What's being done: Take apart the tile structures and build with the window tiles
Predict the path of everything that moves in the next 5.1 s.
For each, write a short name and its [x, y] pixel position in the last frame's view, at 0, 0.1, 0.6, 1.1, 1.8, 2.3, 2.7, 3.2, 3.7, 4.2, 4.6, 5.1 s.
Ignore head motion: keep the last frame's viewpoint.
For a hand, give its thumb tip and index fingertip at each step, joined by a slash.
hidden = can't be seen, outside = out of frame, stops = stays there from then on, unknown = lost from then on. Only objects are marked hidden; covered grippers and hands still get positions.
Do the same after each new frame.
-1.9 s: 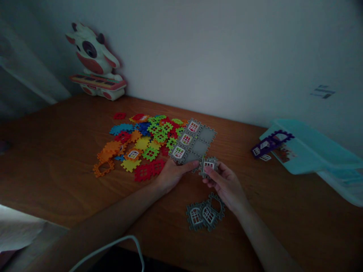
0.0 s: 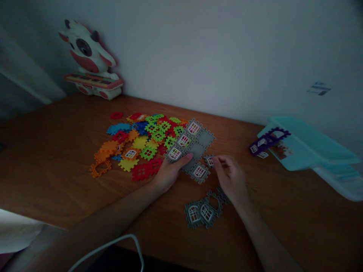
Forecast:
gray tile with white window: [199, 172] [200, 174] [199, 179] [199, 178] [199, 176] [200, 178] [198, 179] [199, 181] [196, 177] [195, 173] stops
gray tile with half window: [210, 161] [211, 160] [214, 167] [228, 153] [220, 156] [215, 164] [212, 165] [214, 167] [209, 165] [205, 160] stops
gray tile with white window: [206, 212] [206, 212] [206, 212] [206, 212] [206, 212] [206, 212] [206, 212] [206, 212] [206, 212] [206, 212] [206, 208] [206, 179]
left hand: [191, 154]/[189, 143] [191, 154]/[190, 145] [194, 156]/[192, 147] [194, 156]/[191, 147] [194, 155]/[191, 146] [197, 158]/[195, 148] [199, 165]/[195, 150] [201, 169]/[198, 155] [197, 163]/[193, 148] [194, 159]/[189, 144] [196, 161]/[192, 146] [193, 157]/[190, 146]
right hand: [214, 158]/[212, 158] [209, 162]/[215, 155] [206, 170]/[211, 156] [229, 152]/[227, 144] [217, 158]/[218, 154] [208, 161]/[209, 163] [206, 163]/[208, 164] [205, 164]/[204, 166] [201, 169]/[199, 164] [201, 176]/[198, 168] [203, 226]/[199, 200] [204, 175]/[204, 176]

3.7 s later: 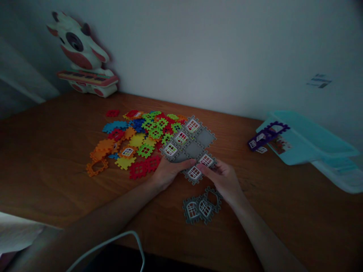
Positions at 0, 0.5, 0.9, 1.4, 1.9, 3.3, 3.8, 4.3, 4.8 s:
gray tile panel with three windows: [188, 143] [184, 141] [186, 142] [185, 141] [190, 144] [192, 146] [193, 148] [192, 149] [193, 144]
gray tile with white window: [205, 208] [205, 208] [204, 204] [204, 175] [221, 150] [221, 156] [227, 156] [229, 157] [220, 160]
left hand: [195, 160]/[191, 145] [192, 155]/[187, 141] [194, 157]/[190, 143] [191, 153]/[188, 142] [195, 159]/[193, 148] [196, 160]/[194, 148] [198, 161]/[194, 150] [197, 162]/[191, 148] [195, 159]/[194, 151]
right hand: [199, 165]/[197, 160] [199, 172]/[196, 165] [202, 221]/[198, 196] [202, 171]/[202, 172] [219, 151]/[220, 148] [218, 151]/[215, 149] [219, 152]/[214, 147] [219, 152]/[212, 152] [209, 157]/[206, 162]

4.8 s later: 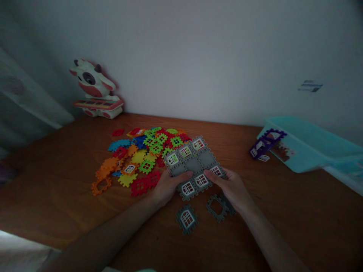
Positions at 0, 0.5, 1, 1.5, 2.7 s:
gray tile panel with three windows: [189, 158] [190, 161] [197, 164] [202, 161] [188, 161]
gray tile with white window: [188, 189] [188, 192] [179, 188] [176, 171] [167, 152]
gray tile with half window: [202, 181] [202, 184] [195, 191] [190, 183] [166, 164]
gray tile with white window: [216, 173] [216, 177] [213, 193] [205, 194] [167, 181]
left hand: [192, 173]/[192, 165] [193, 174]/[192, 167] [188, 168]/[191, 170] [188, 169]/[190, 166] [168, 154]/[179, 153]
right hand: [205, 171]/[204, 175] [209, 166]/[204, 172] [207, 167]/[202, 168] [213, 162]/[202, 164] [214, 184]/[214, 183]

